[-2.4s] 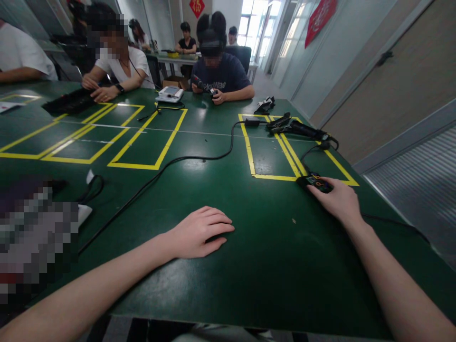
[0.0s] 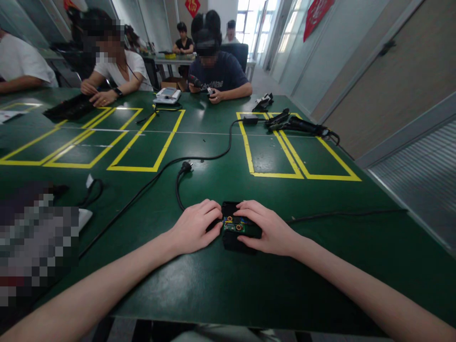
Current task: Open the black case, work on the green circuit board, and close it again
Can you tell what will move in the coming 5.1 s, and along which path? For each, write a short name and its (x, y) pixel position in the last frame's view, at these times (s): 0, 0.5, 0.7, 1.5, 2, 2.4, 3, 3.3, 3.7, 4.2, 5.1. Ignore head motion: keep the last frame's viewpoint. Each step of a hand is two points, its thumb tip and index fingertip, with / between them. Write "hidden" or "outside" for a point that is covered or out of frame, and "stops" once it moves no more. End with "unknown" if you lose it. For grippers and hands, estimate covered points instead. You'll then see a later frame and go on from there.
green circuit board with power cord: (234, 224) (227, 216) (229, 215) (228, 212) (228, 212) (228, 212) (228, 212) (228, 212) (228, 212) (228, 210) (229, 225)
black case lid: (231, 207) (226, 201) (228, 200) (229, 199) stops
black case base: (239, 242) (230, 232) stops
left hand: (220, 222)/(221, 223) (216, 215)/(216, 216) (216, 214)/(216, 215) (217, 224)/(220, 202) (217, 223)/(218, 203) (216, 222)/(217, 202) (217, 221)/(217, 201) (217, 221)/(218, 199) (218, 221)/(218, 197) (211, 211)/(213, 207) (208, 222)/(210, 224)
right hand: (240, 236)/(232, 219) (228, 225)/(227, 212) (227, 223)/(226, 209) (243, 228)/(237, 202) (246, 221)/(240, 204) (244, 225)/(236, 197) (242, 225)/(238, 203) (242, 224)/(237, 201) (243, 223)/(238, 201) (252, 212)/(250, 214) (255, 224)/(253, 227)

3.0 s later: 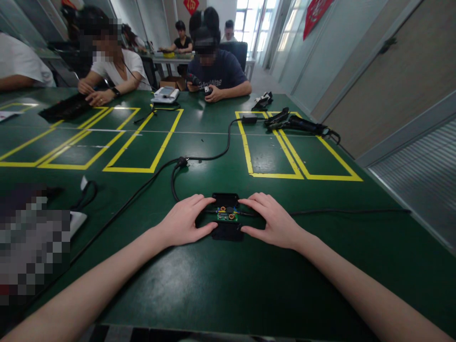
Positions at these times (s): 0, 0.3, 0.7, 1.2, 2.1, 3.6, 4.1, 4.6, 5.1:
green circuit board with power cord: (227, 215) (227, 215) (227, 215) (227, 212) (228, 227) (228, 220) stops
left hand: (215, 223)/(216, 203) (215, 223)/(217, 201) (216, 223)/(216, 198) (209, 213)/(212, 209) (206, 224)/(208, 227) (210, 220)/(216, 220) (211, 221)/(214, 225) (217, 222)/(217, 194) (218, 231)/(222, 195)
right hand: (241, 228)/(237, 205) (241, 226)/(236, 203) (242, 225)/(237, 203) (252, 214)/(249, 216) (255, 227)/(252, 229) (246, 223)/(239, 221) (245, 224)/(240, 225) (250, 209)/(239, 198) (247, 211)/(238, 210)

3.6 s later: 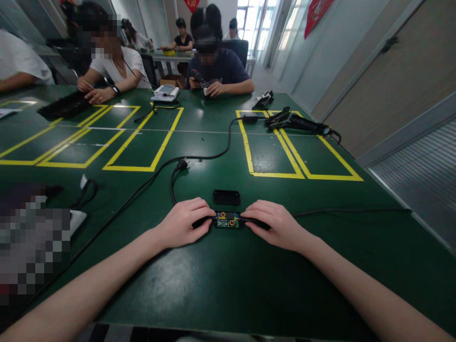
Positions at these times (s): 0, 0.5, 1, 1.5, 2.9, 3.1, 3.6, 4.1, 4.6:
black case lid: (227, 197) (227, 197) (227, 197) (227, 205) (229, 212) (229, 219) stops
left hand: (211, 219)/(216, 219) (211, 220)/(215, 224) (218, 221)/(217, 194) (218, 230)/(223, 194) (217, 225)/(224, 206) (215, 223)/(223, 209) (221, 234)/(224, 223) (221, 230)/(226, 222) (225, 223)/(226, 224)
right hand: (247, 222)/(240, 220) (245, 224)/(241, 224) (250, 209)/(240, 197) (247, 210)/(238, 209) (245, 216)/(239, 209) (247, 220)/(239, 216) (241, 230)/(239, 227) (236, 235)/(230, 223) (235, 225)/(226, 223)

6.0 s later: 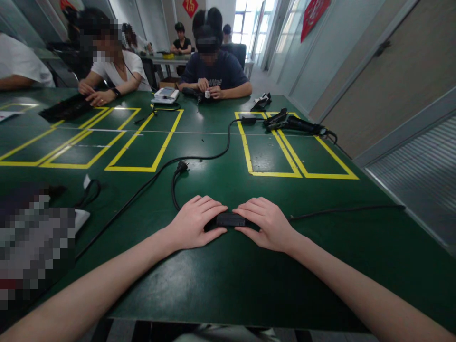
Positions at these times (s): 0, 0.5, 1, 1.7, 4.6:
black case lid: (230, 219) (231, 221) (227, 220) (229, 223) (336, 166)
black case base: (230, 225) (231, 227) hidden hidden (325, 179)
left hand: (226, 227)/(227, 213) (229, 228)/(233, 214) (232, 227)/(224, 221) (234, 235)/(225, 227) (224, 236)/(226, 236)
right hand: (235, 227)/(230, 215) (233, 229)/(230, 216) (237, 232)/(230, 223) (234, 233)/(232, 228) (342, 172)/(345, 171)

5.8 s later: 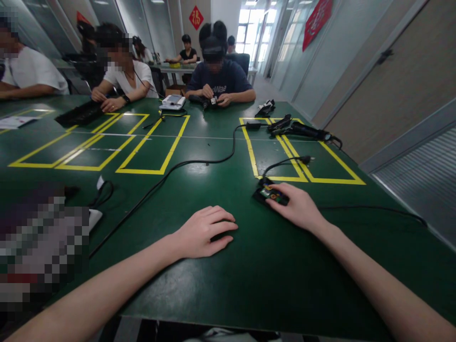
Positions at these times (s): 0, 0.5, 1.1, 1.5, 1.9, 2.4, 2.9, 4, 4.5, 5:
green circuit board with power cord: (271, 195) (245, 232) (242, 227) (240, 225) (239, 218) (238, 222) (236, 219) (235, 219) (238, 238) (237, 225)
black case lid: (265, 183) (241, 216) (234, 209) (234, 208) (234, 203) stops
black case base: (262, 199) (241, 253) (240, 246) (241, 243) (242, 242) (242, 242) (241, 242) (239, 240) (239, 240) (238, 230)
left hand: (233, 238)/(238, 231) (236, 248)/(242, 216) (227, 226)/(232, 222) (223, 227)/(226, 227) (221, 220)/(226, 217) (229, 229)/(230, 211) (229, 231)/(228, 210) (221, 219)/(223, 217) (223, 236)/(225, 235) (221, 225)/(225, 224)
right hand: (268, 199)/(266, 190) (244, 237)/(236, 226) (242, 234)/(231, 218) (242, 230)/(232, 217) (254, 222)/(251, 216) (252, 226)/(246, 218) (248, 231)/(241, 206) (257, 217)/(252, 218) (257, 232)/(257, 238) (255, 221)/(250, 223)

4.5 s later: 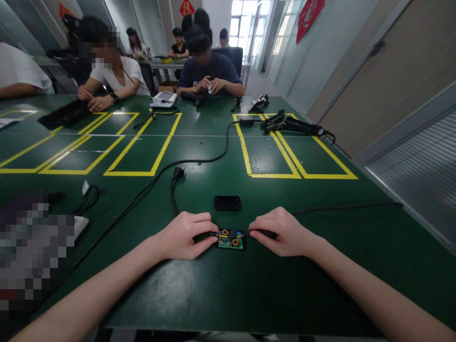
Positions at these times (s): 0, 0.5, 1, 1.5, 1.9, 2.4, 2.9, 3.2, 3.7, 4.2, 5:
green circuit board with power cord: (230, 239) (230, 226) (229, 225) (230, 224) (229, 225) (229, 225) (229, 225) (229, 225) (229, 225) hidden hidden
black case lid: (227, 202) (227, 202) (227, 202) (227, 202) (227, 202) (228, 207) (228, 208) (228, 207) (229, 211) (228, 221) (230, 225)
black case base: (231, 244) (230, 232) stops
left hand: (216, 238)/(218, 236) (213, 227)/(218, 225) (211, 217)/(213, 222) (214, 219)/(215, 221) (212, 215)/(216, 205) (214, 215)/(220, 211) (212, 214)/(217, 213) (212, 213)/(217, 211) (205, 209)/(212, 211) (209, 213)/(216, 209) (224, 236)/(227, 224)
right hand: (250, 233)/(250, 237) (249, 221)/(243, 223) (246, 214)/(248, 220) (245, 215)/(247, 218) (245, 215)/(239, 200) (243, 215)/(236, 213) (243, 213)/(234, 214) (244, 211)/(233, 209) (245, 215)/(235, 206) (244, 226)/(234, 222) (243, 225)/(237, 228)

